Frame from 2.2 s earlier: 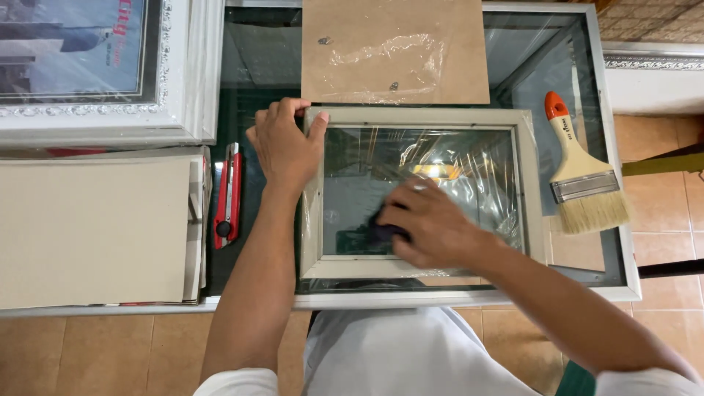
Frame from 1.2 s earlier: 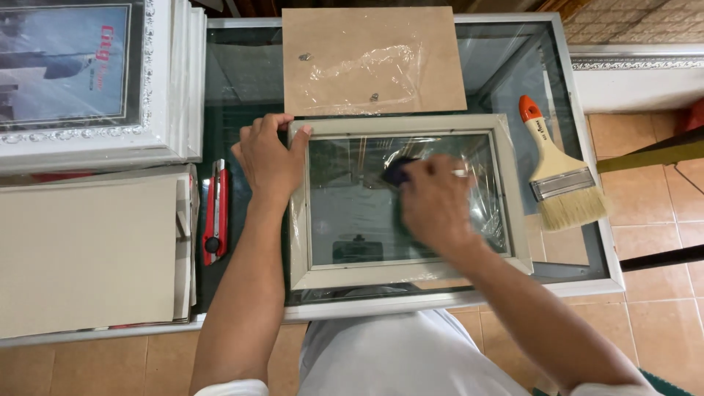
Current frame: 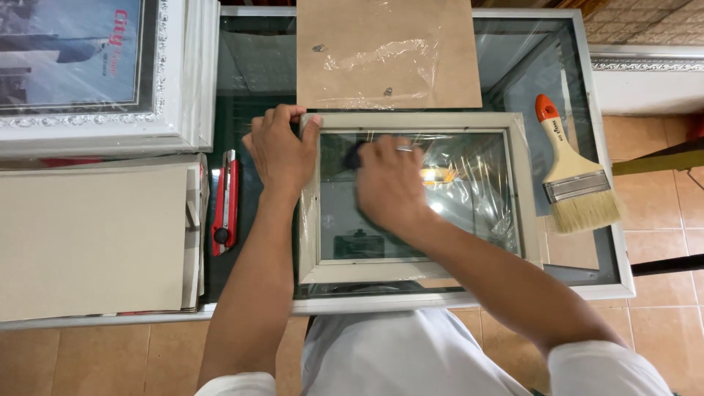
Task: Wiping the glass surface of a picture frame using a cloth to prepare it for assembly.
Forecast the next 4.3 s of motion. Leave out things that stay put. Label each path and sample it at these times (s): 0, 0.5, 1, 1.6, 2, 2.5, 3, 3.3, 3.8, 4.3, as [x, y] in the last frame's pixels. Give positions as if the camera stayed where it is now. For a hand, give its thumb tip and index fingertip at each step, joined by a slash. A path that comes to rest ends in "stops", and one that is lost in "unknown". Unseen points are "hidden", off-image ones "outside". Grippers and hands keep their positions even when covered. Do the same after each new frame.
dark navy cloth: [359, 156] [482, 155] [442, 180] [437, 254] [417, 228] [402, 212] [351, 157] [458, 148] [436, 157] [485, 177]
left hand: [317, 121]/[302, 116] [316, 122]/[303, 116] [463, 214]/[437, 181] [438, 222]/[457, 187] [386, 218]/[406, 212] [396, 214]/[389, 204] [353, 150]/[336, 144] [459, 156]/[445, 145] [441, 169]/[421, 164] [489, 189]/[470, 180]
right hand: [361, 171]/[364, 160] [483, 169]/[492, 157] [450, 175]/[456, 156] [451, 203]/[433, 235] [407, 249]/[417, 208] [415, 235]/[433, 157] [510, 127]/[513, 114] [534, 125]/[524, 114] [519, 132]/[513, 119] [523, 128]/[514, 122]

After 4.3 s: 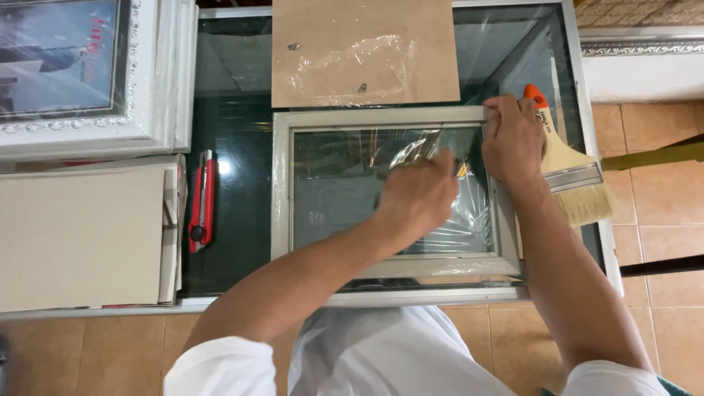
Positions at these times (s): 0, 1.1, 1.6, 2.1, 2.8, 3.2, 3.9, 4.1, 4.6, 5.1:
dark navy cloth: [449, 168] [473, 225] [403, 241] [370, 188] [394, 153] [384, 140] [487, 181] [485, 240] [431, 146] [441, 150]
left hand: [452, 180]/[435, 171] [455, 234]/[460, 212] [386, 224]/[404, 225] [369, 203]/[353, 196] [396, 171]/[385, 169] [389, 161]/[373, 151] [472, 194]/[467, 179] [482, 248]/[471, 233] [427, 152]/[424, 163] [274, 118]/[278, 117]
right hand: [495, 116]/[487, 110] [495, 116]/[490, 108] [497, 117]/[490, 109] [497, 118]/[490, 111] [495, 117]/[488, 107] [504, 121]/[486, 106] [507, 124]/[487, 108] [505, 123]/[486, 107] [415, 177]/[444, 110] [440, 170]/[457, 132]

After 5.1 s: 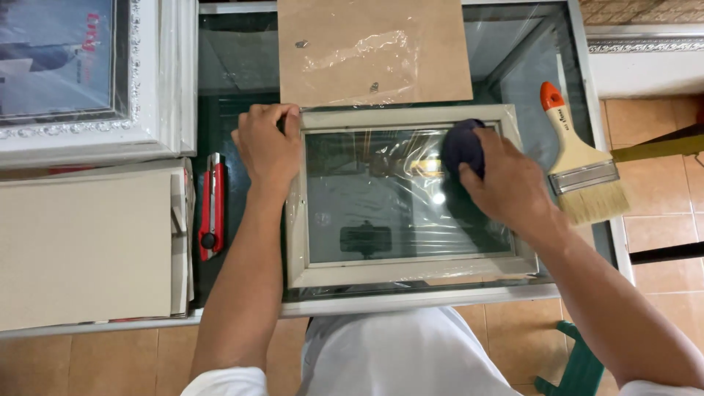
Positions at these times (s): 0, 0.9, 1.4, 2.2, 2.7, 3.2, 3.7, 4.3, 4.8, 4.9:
dark navy cloth: [463, 148] [392, 156] [322, 233] [315, 201] [362, 149] [481, 143] [309, 137] [315, 133] [481, 141] [474, 164]
right hand: [463, 168]/[479, 131] [389, 185]/[397, 144] [343, 250]/[313, 225] [314, 223]/[318, 189] [350, 178]/[364, 143] [473, 164]/[493, 135] [321, 160]/[308, 140] [320, 153]/[314, 134] [481, 159]/[480, 137] [477, 183]/[471, 158]

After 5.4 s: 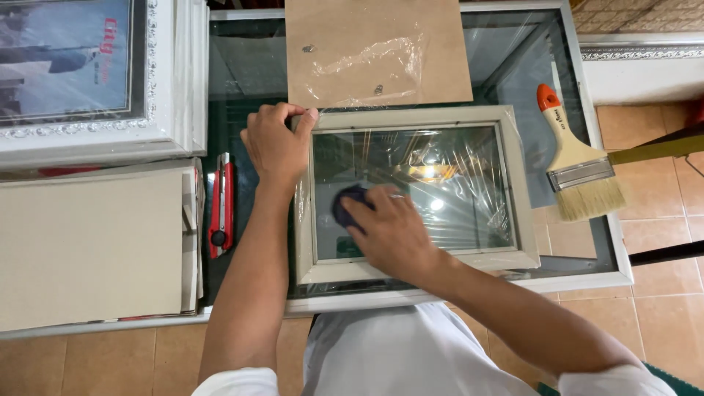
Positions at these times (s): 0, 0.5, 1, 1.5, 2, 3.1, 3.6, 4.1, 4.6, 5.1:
dark navy cloth: [351, 206] [335, 180] [405, 162] [337, 199] [376, 166] [322, 163] [394, 188] [404, 208] [334, 146] [495, 136]
left hand: [314, 113]/[303, 117] [314, 114]/[302, 117] [302, 112]/[299, 120] [301, 109]/[296, 120] [304, 111]/[298, 118] [304, 110]/[299, 118] [328, 156]/[341, 133] [404, 215]/[397, 211] [341, 150]/[328, 153] [507, 151]/[484, 146]
right hand: [352, 227]/[344, 199] [336, 206]/[330, 179] [403, 184]/[405, 160] [342, 220]/[329, 202] [373, 188]/[372, 161] [331, 185]/[322, 168] [394, 180]/[396, 158] [429, 188]/[422, 172] [497, 127]/[504, 104] [519, 120]/[507, 105]

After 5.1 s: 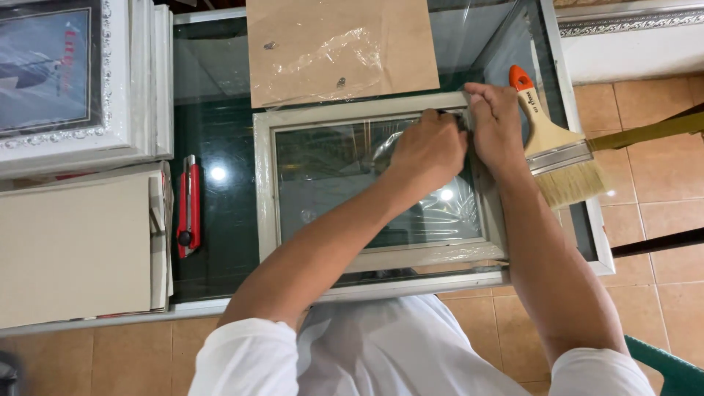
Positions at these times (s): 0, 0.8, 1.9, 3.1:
dark navy cloth: [451, 121] [376, 128] [454, 137] [376, 209]
left hand: [461, 135]/[443, 131] [400, 152]/[378, 141] [471, 162]/[455, 158] [363, 232]/[369, 211]

